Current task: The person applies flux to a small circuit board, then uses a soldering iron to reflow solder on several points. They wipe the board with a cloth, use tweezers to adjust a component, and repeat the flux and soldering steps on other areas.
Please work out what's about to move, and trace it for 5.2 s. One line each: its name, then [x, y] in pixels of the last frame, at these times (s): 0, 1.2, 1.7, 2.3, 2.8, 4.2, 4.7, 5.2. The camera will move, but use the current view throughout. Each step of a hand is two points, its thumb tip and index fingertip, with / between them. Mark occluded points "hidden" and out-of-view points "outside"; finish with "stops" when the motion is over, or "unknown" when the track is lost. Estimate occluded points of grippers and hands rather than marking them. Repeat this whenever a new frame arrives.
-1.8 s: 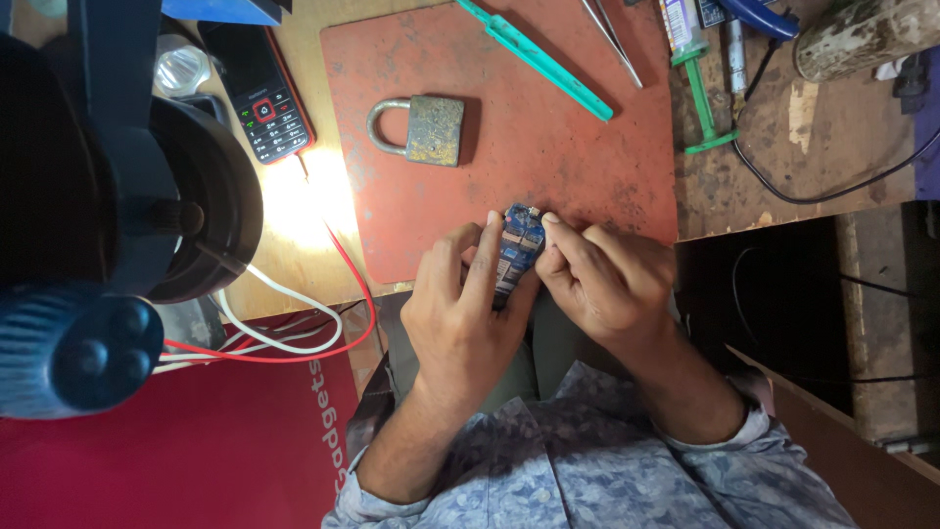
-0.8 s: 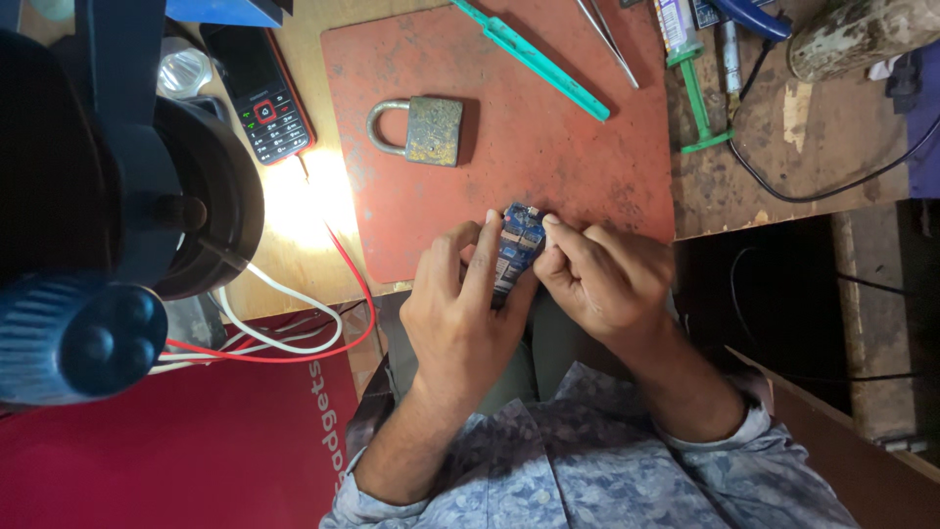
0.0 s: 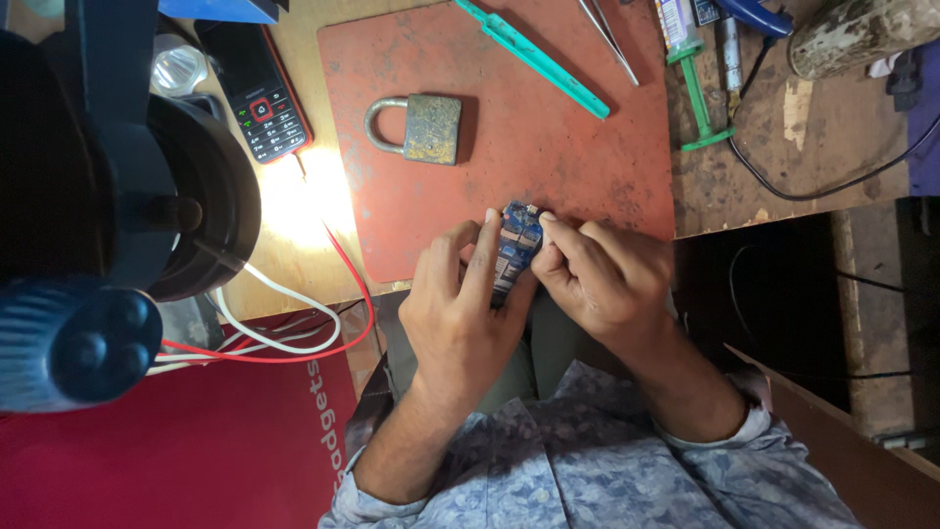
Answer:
blue phone circuit board: [515, 250] [514, 250] [517, 250] [516, 249] [516, 250] [517, 222] [510, 175] [529, 193]
flux syringe with green plunger: [681, 43] [681, 43] [681, 43] [681, 43] [681, 43] [707, 86] [688, 233] [685, 284]
small metal scalpel blade: [539, 216] [539, 217] [541, 216] [541, 216] [540, 215] hidden hidden [670, 155]
left hand: [529, 266]/[493, 210] [529, 266]/[493, 210] [531, 266]/[496, 210] [530, 267]/[494, 211] [531, 267]/[494, 210] [525, 227]/[515, 173] [486, 166]/[453, 113] [502, 183]/[469, 167]
right hand: [556, 224]/[551, 218] [557, 222]/[553, 217] [557, 223]/[552, 218] [555, 223]/[555, 218] [555, 222]/[552, 217] [697, 116]/[730, 74] [694, 262]/[718, 227] [693, 306]/[714, 286]

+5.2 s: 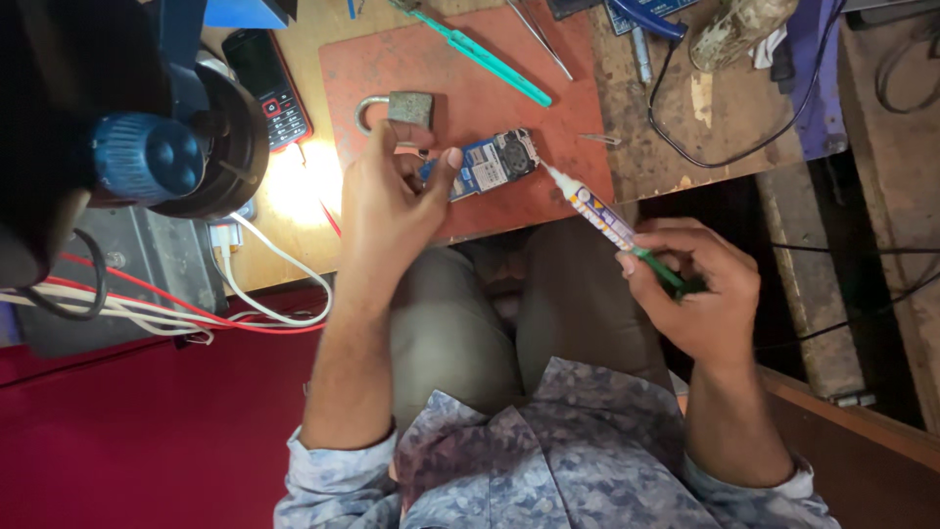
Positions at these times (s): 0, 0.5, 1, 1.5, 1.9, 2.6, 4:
blue phone circuit board: [479, 166] [497, 210] [489, 171] stops
flux syringe with green plunger: [614, 229] [605, 248] [616, 257] [587, 264] [583, 257] [586, 241] [586, 239]
left hand: [455, 156]/[428, 148] [516, 197]/[488, 144] [501, 163]/[474, 107] [495, 156]/[473, 93] [498, 157]/[476, 89] stops
right hand: [630, 258]/[642, 235] [619, 271]/[634, 249] [631, 276]/[646, 255] [610, 277]/[618, 260] [604, 270]/[610, 252] [611, 253]/[616, 237] [615, 250]/[620, 233]

